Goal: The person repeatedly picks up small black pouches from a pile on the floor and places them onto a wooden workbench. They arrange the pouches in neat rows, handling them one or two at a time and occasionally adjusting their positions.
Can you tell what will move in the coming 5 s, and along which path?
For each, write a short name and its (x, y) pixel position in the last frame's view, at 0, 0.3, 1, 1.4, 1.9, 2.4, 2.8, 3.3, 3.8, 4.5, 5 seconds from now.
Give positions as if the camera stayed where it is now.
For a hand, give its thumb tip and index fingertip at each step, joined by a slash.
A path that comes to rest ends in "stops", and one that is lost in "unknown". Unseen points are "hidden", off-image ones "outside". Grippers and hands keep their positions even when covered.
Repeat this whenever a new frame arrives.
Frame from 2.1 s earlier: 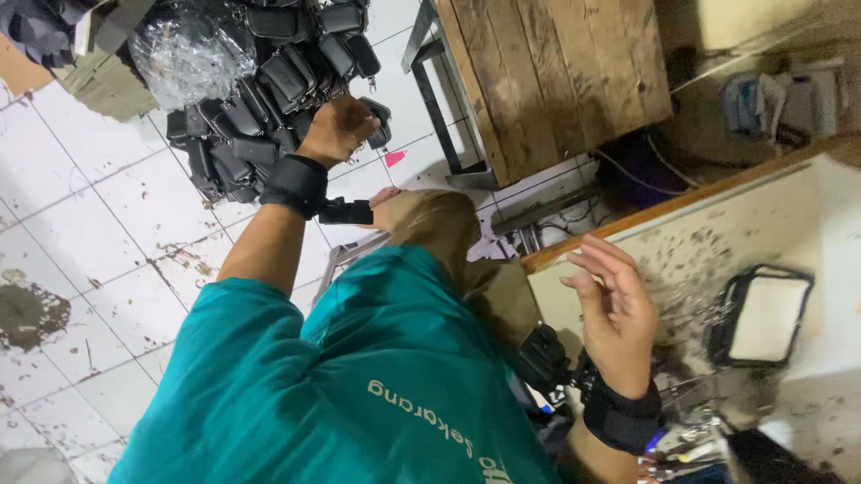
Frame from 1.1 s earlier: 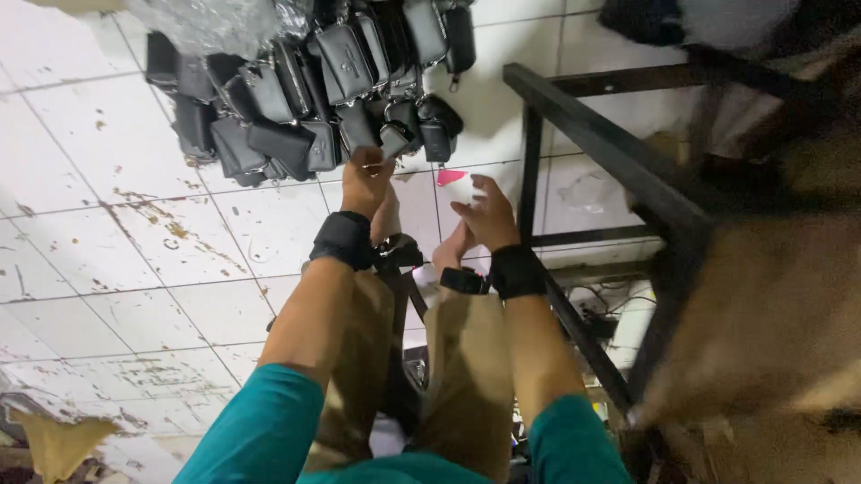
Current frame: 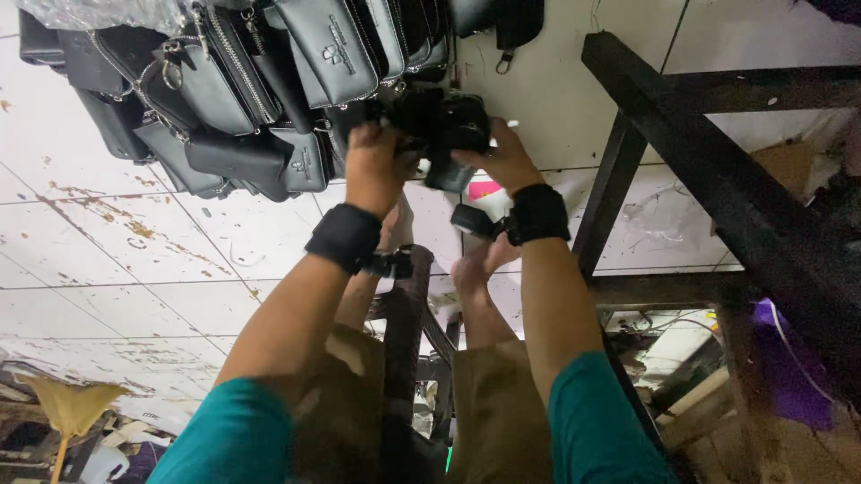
stack of black zip pouches: (410, 124) (382, 139) (403, 150) (398, 143) (409, 155) outside hidden hidden hidden hidden hidden
stack of black zip pouches: (459, 137) (432, 131) (451, 153) (470, 160) (489, 181) outside hidden outside outside outside outside
left hand: (413, 163)/(398, 137) (383, 143)/(357, 136) (412, 157)/(381, 138) (414, 154)/(378, 126) (416, 163)/(389, 127) outside unknown
right hand: (456, 153)/(475, 123) (416, 152)/(440, 115) (436, 153)/(447, 137) (474, 158)/(476, 149) (504, 184)/(502, 171) outside unknown

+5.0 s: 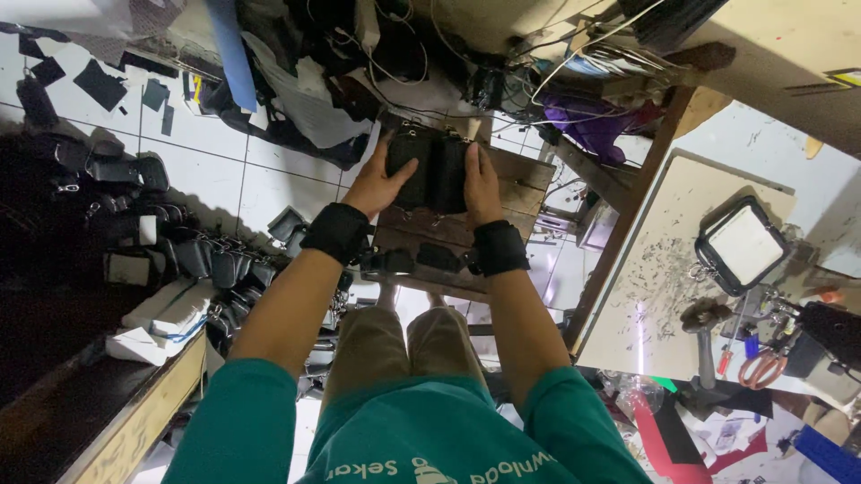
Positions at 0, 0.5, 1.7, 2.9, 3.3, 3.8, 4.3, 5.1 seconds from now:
stack of black zip pouches: (409, 164) (399, 168) hidden hidden hidden hidden (489, 138) (489, 138)
stack of black zip pouches: (451, 173) (446, 175) hidden hidden hidden hidden (543, 149) (543, 149)
stack of black zip pouches: hidden hidden (316, 355) (337, 342) (333, 362) (358, 370) (368, 309) (387, 217)
stack of black zip pouches: hidden hidden (318, 330) (330, 309) (327, 331) (356, 337) (449, 273) (530, 158)
left hand: (417, 160)/(394, 129) (408, 167)/(373, 129) (357, 387)/(353, 383) (337, 344)/(332, 343) (336, 357)/(333, 359) (374, 383)/(367, 372) (378, 326)/(370, 302) (422, 229)/(382, 195)
right hand: (467, 137)/(472, 139) (475, 148)/(492, 145) (381, 346)/(386, 332) (338, 318)/(330, 295) (337, 339)/(326, 316) (370, 344)/(363, 321) (461, 276)/(448, 243) (533, 152)/(545, 146)

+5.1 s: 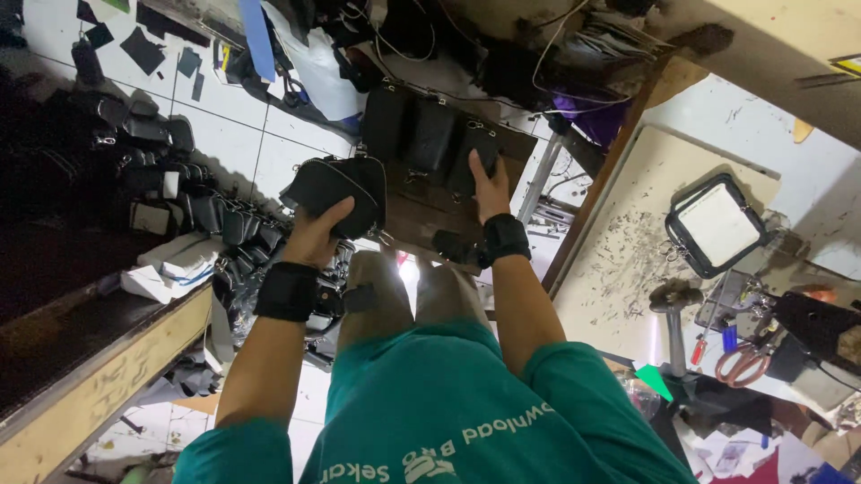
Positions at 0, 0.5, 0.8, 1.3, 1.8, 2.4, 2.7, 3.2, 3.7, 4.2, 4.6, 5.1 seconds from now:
stack of black zip pouches: (339, 195) (338, 187) (354, 182) (378, 171) (361, 147) (370, 150) (358, 147) (368, 134) (361, 128) (361, 128) (361, 128) hidden
stack of black zip pouches: (474, 159) (463, 158) (463, 156) (463, 156) (471, 169) (462, 165) (461, 162) (498, 178) (493, 165) (489, 159) (490, 158) hidden
left hand: (356, 202)/(337, 178) (361, 197)/(340, 168) (378, 190)/(356, 170) (392, 179)/(373, 151) (361, 132)/(358, 123) (376, 132)/(371, 125) (359, 134)/(349, 117) (400, 161)/(390, 150) (346, 148)/(325, 129) (352, 147)/(334, 128) (339, 156)/(320, 137) (253, 228)/(247, 219)
right hand: (473, 152)/(496, 151) (465, 137)/(484, 146) (479, 158)/(495, 153) (392, 197)/(403, 179) (481, 191)/(489, 183) (463, 183)/(484, 169) (472, 192)/(489, 173) (505, 193)/(524, 183) (496, 173)/(510, 162) (498, 174)/(511, 164) (489, 172)/(502, 165) (436, 220)/(443, 225)

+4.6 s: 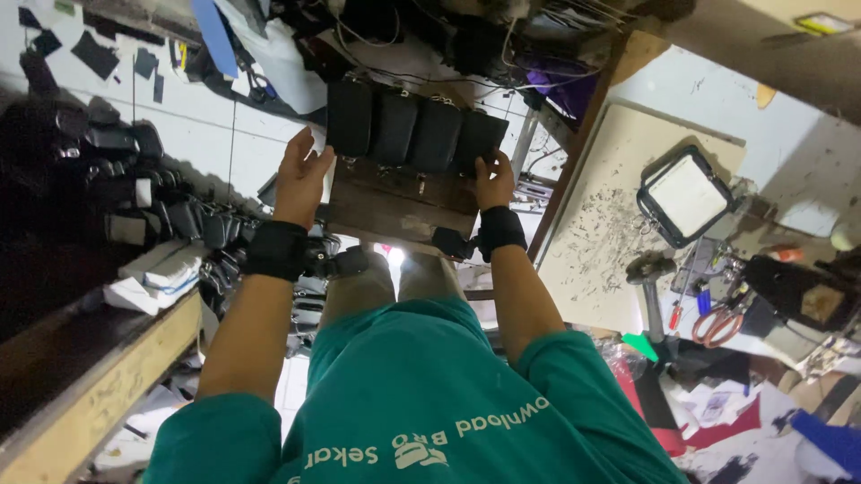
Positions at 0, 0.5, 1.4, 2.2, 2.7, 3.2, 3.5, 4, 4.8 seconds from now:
stack of black zip pouches: (479, 142) hidden hidden hidden hidden hidden hidden hidden (533, 108)
stack of black zip pouches: hidden hidden (331, 320) (337, 301) (331, 303) (325, 312) (312, 330) (295, 280) (381, 188)
stack of black zip pouches: hidden hidden (320, 292) (344, 281) (351, 283) (344, 292) (340, 304) (375, 245) (436, 206)
left hand: (329, 150)/(308, 131) (246, 227)/(239, 218) (345, 325)/(339, 330) (347, 291)/(332, 319) (341, 295)/(332, 310) (332, 300)/(329, 308) (322, 322)/(316, 324) (309, 301)/(297, 271) (408, 202)/(378, 175)
right hand: (478, 157)/(491, 149) (429, 209)/(436, 213) (341, 302)/(341, 283) (353, 294)/(352, 270) (359, 295)/(357, 265) (348, 306)/(349, 285) (345, 311)/(346, 289) (388, 259)/(380, 234) (416, 206)/(445, 166)

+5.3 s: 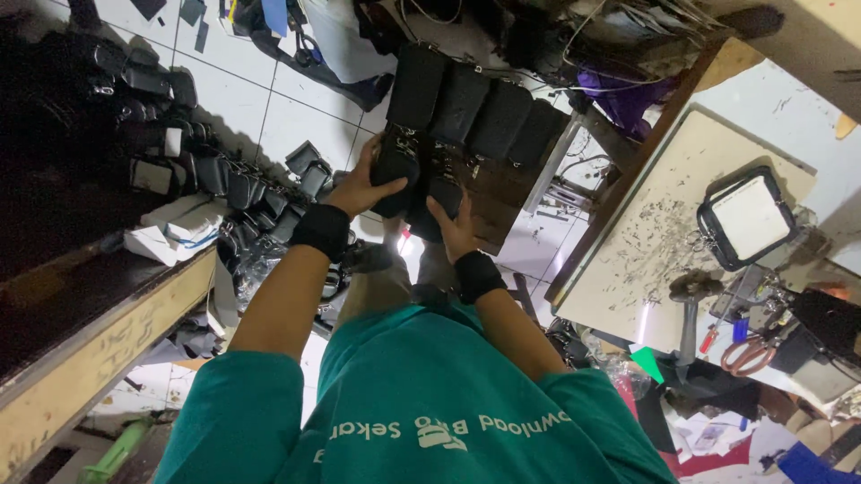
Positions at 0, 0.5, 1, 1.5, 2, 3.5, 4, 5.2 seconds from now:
stack of black zip pouches: (439, 203) (439, 198) (438, 184) (443, 181) (439, 180) hidden hidden hidden
stack of black zip pouches: hidden hidden hidden hidden hidden (355, 257) (355, 257) (351, 297)
stack of black zip pouches: hidden hidden hidden hidden hidden (322, 238) (317, 265) (313, 266)
left hand: (416, 175)/(389, 131) (405, 159)/(388, 133) (413, 181)/(389, 136) (412, 166)/(392, 138) (408, 155)/(388, 129) (354, 330)/(350, 326) (364, 292)/(357, 293) (356, 297)/(346, 301)
right hand: (426, 198)/(453, 180) (428, 191)/(460, 179) (416, 192)/(459, 171) (426, 183)/(462, 166) (434, 184)/(461, 172) (385, 292)/(392, 281) (341, 251)/(326, 240) (331, 264)/(329, 247)

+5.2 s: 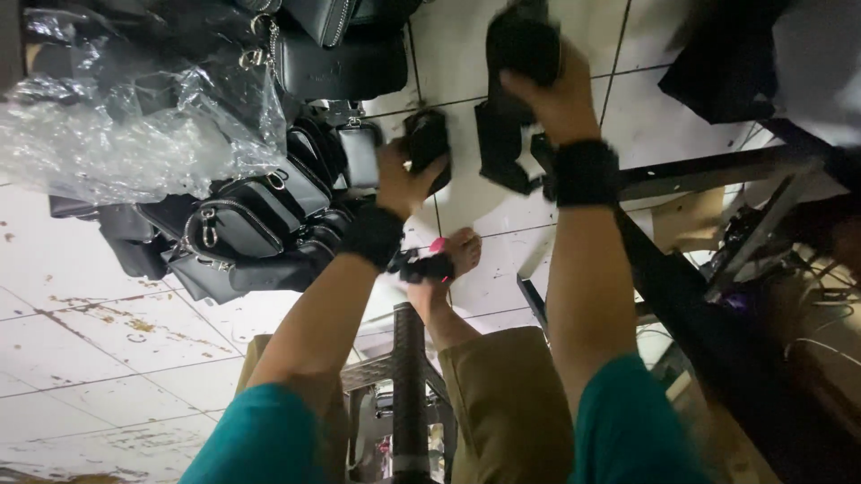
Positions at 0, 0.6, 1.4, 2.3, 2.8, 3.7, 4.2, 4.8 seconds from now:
stack of black zip pouches: (860, 236) (860, 236) (860, 236) (860, 236) (860, 236) outside outside outside
stack of black zip pouches: (426, 145) (397, 135) outside hidden hidden hidden hidden outside
stack of black zip pouches: (522, 56) (505, 134) hidden outside hidden hidden hidden hidden
left hand: (443, 161)/(416, 145) (421, 153)/(380, 135) outside unknown
right hand: (492, 77)/(519, 41) (482, 151)/(505, 135) outside outside outside outside outside outside

